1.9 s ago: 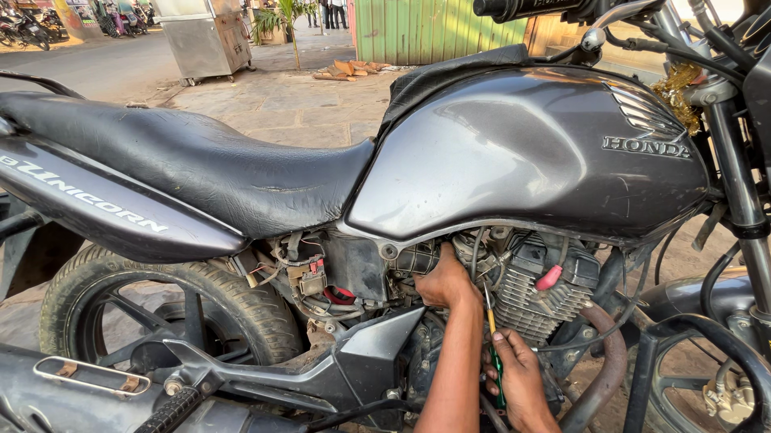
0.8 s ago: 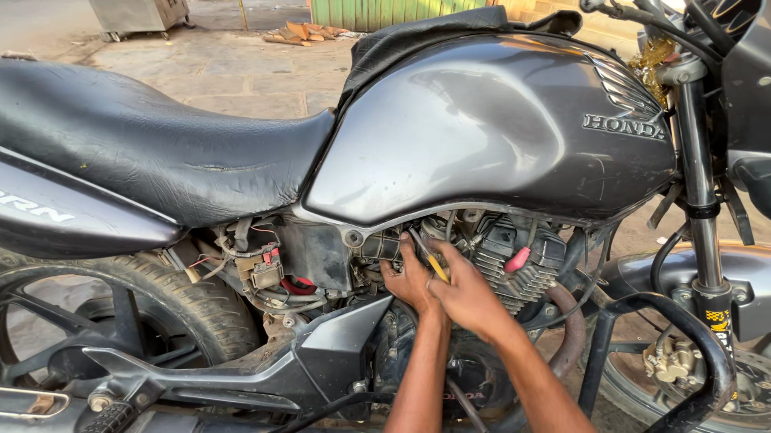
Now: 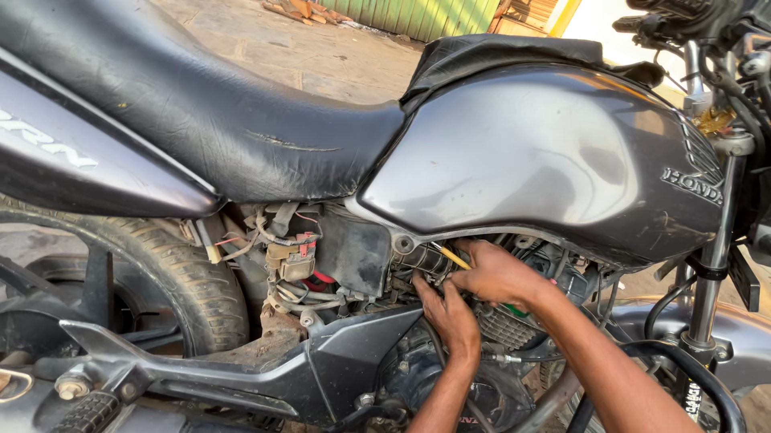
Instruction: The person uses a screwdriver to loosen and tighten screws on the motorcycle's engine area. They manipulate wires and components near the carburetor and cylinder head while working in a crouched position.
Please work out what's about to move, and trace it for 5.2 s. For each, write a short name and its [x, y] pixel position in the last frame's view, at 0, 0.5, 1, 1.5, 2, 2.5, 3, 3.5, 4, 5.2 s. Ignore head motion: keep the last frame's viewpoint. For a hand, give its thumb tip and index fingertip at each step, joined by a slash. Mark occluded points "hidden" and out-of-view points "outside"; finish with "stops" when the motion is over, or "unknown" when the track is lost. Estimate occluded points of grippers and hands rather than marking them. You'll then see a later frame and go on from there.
green-handled screwdriver with yellow shaft: [472, 271] [480, 278] [470, 279] [474, 274] [475, 272] [471, 279] [500, 290] [511, 285] [505, 286] [507, 280]
left hand: [445, 280]/[418, 264] [439, 277]/[419, 265] [437, 289]/[414, 268] [450, 286]/[413, 261] [443, 297]/[403, 260] [466, 285]/[405, 260] [478, 286]/[425, 257] [492, 304]/[452, 268] [490, 314]/[448, 270] [505, 299]/[448, 265]
right hand: [454, 279]/[461, 250] [449, 284]/[453, 283] [440, 279]/[447, 283] [446, 274]/[452, 276] [446, 274]/[452, 274] [440, 272]/[452, 276] [473, 286]/[480, 250] [473, 293]/[482, 243] [468, 286]/[478, 242] [493, 272]/[475, 239]

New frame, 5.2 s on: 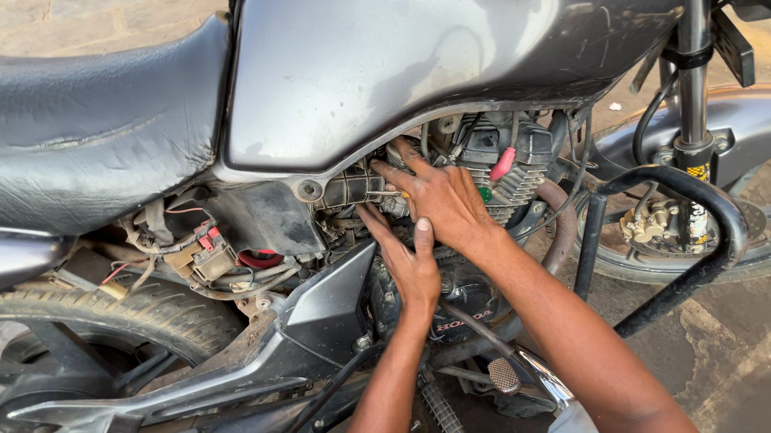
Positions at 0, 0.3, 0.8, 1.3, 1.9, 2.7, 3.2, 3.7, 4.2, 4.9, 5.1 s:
green-handled screwdriver with yellow shaft: [431, 194] [429, 188] [433, 183] [426, 178] [436, 174] [548, 295] [475, 265] [490, 283] [435, 269] [419, 278] [415, 261]
left hand: [426, 222]/[361, 204] [421, 219]/[365, 203] [419, 217]/[365, 197] [420, 209]/[368, 197] [440, 229]/[380, 200] [541, 297]/[532, 284] [473, 277]/[466, 251] [482, 295]/[478, 267] [416, 279]/[417, 259] [407, 282]/[397, 266] [414, 288]/[408, 264]
right hand: [414, 191]/[378, 162] [404, 188]/[380, 159] [400, 179]/[382, 160] [401, 172]/[387, 157] [387, 162]/[398, 147] [760, 199]/[729, 195] [538, 280]/[531, 259] [519, 294]/[510, 277] [523, 281]/[517, 269] [476, 252]/[464, 257] [435, 264]/[414, 265]

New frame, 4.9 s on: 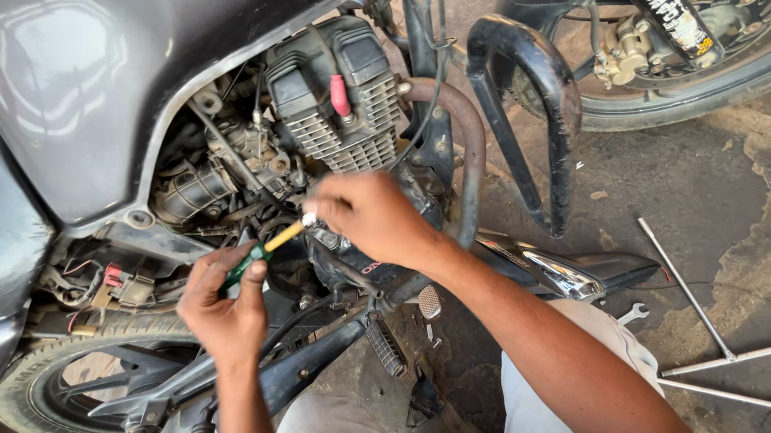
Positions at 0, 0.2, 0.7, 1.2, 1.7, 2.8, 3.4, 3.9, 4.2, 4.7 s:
green-handled screwdriver with yellow shaft: [263, 250] [278, 229] [288, 223] [283, 222] [283, 222] [280, 224] [274, 225] [273, 220] [290, 207] [286, 204]
left hand: [259, 255]/[246, 243] [282, 255]/[270, 235] [200, 201]/[176, 161] [231, 165]/[212, 132] [232, 168]/[211, 137] [233, 172]/[212, 138] [233, 172]/[216, 136] [239, 181]/[207, 132] [244, 187]/[211, 137] [250, 181]/[211, 133]
right hand: [315, 207]/[321, 210] [294, 228]/[290, 230] [281, 237]/[289, 252] [279, 231]/[288, 239] [277, 233]/[287, 238] [277, 228]/[283, 239] [286, 214]/[270, 247] [278, 214]/[280, 238] [296, 195]/[299, 220] [285, 210]/[298, 222]

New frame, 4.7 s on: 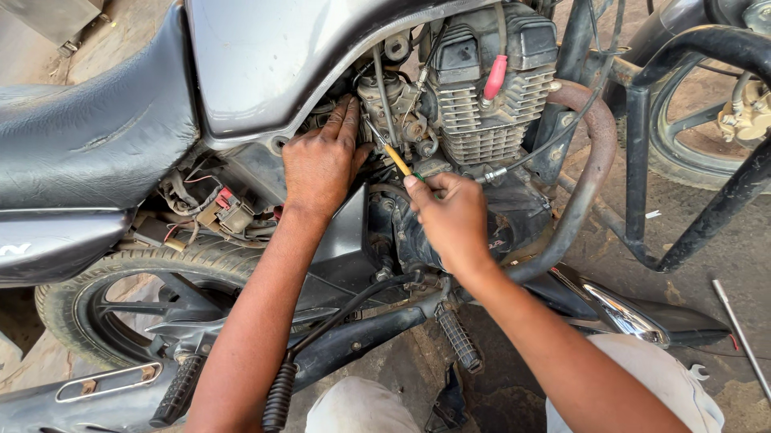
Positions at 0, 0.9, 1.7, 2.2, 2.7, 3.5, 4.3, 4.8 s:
green-handled screwdriver with yellow shaft: [408, 174] [395, 180] [393, 178] [393, 179] [397, 176] [391, 174] [393, 179] [391, 181]
right hand: [408, 180]/[414, 194] [404, 173]/[391, 202] [390, 175]/[396, 199] [386, 178]/[398, 202] [393, 174]/[394, 199] [390, 176]/[395, 201] [403, 173]/[389, 206] [404, 173]/[389, 206]

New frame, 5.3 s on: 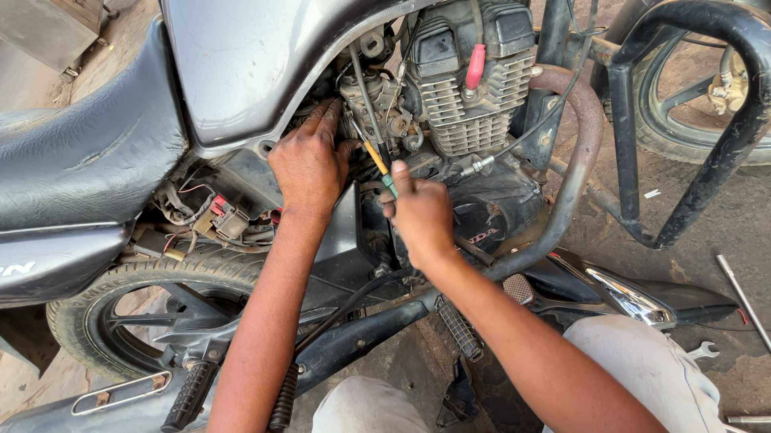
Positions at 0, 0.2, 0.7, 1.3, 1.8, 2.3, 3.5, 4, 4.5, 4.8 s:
left hand: [355, 147]/[334, 102] [356, 147]/[333, 101] [351, 149]/[331, 106] [353, 149]/[334, 108] [354, 149]/[337, 108] [354, 150]/[335, 109] [351, 151]/[332, 110] [353, 150]/[334, 109] [351, 150]/[333, 109] [338, 146]/[335, 108]
right hand: [395, 164]/[388, 198] [387, 165]/[391, 193] [397, 165]/[387, 198] [395, 160]/[390, 192] [404, 160]/[393, 193] [396, 164]/[387, 197] [379, 179]/[398, 192] [381, 171]/[398, 192] [392, 164]/[389, 198] [382, 186]/[405, 201]

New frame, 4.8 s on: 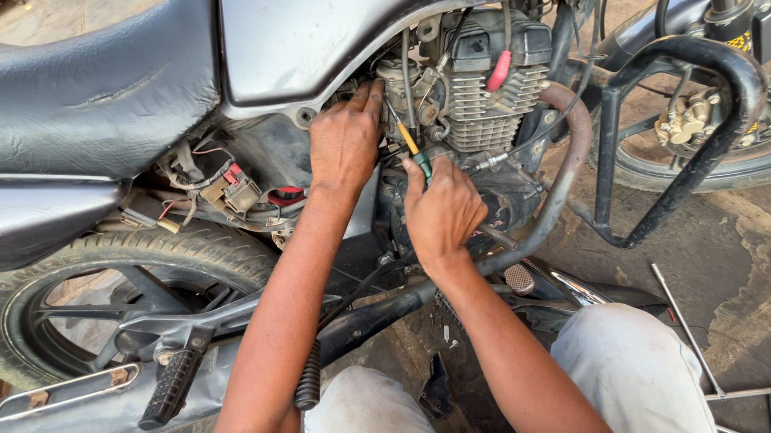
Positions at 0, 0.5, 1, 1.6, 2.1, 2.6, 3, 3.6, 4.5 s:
left hand: [369, 118]/[374, 78] [360, 118]/[372, 75] [360, 116]/[374, 78] [367, 118]/[377, 79] [378, 119]/[375, 77] [381, 121]/[376, 78] [380, 126]/[371, 77] [382, 123]/[368, 79] [401, 111]/[410, 129]
right hand: [410, 164]/[430, 182] [412, 159]/[432, 170] [428, 143]/[420, 172] [432, 142]/[417, 171] [415, 152]/[435, 175] [407, 163]/[432, 170] [429, 136]/[415, 167] [422, 143]/[416, 168] [416, 185]/[412, 195]

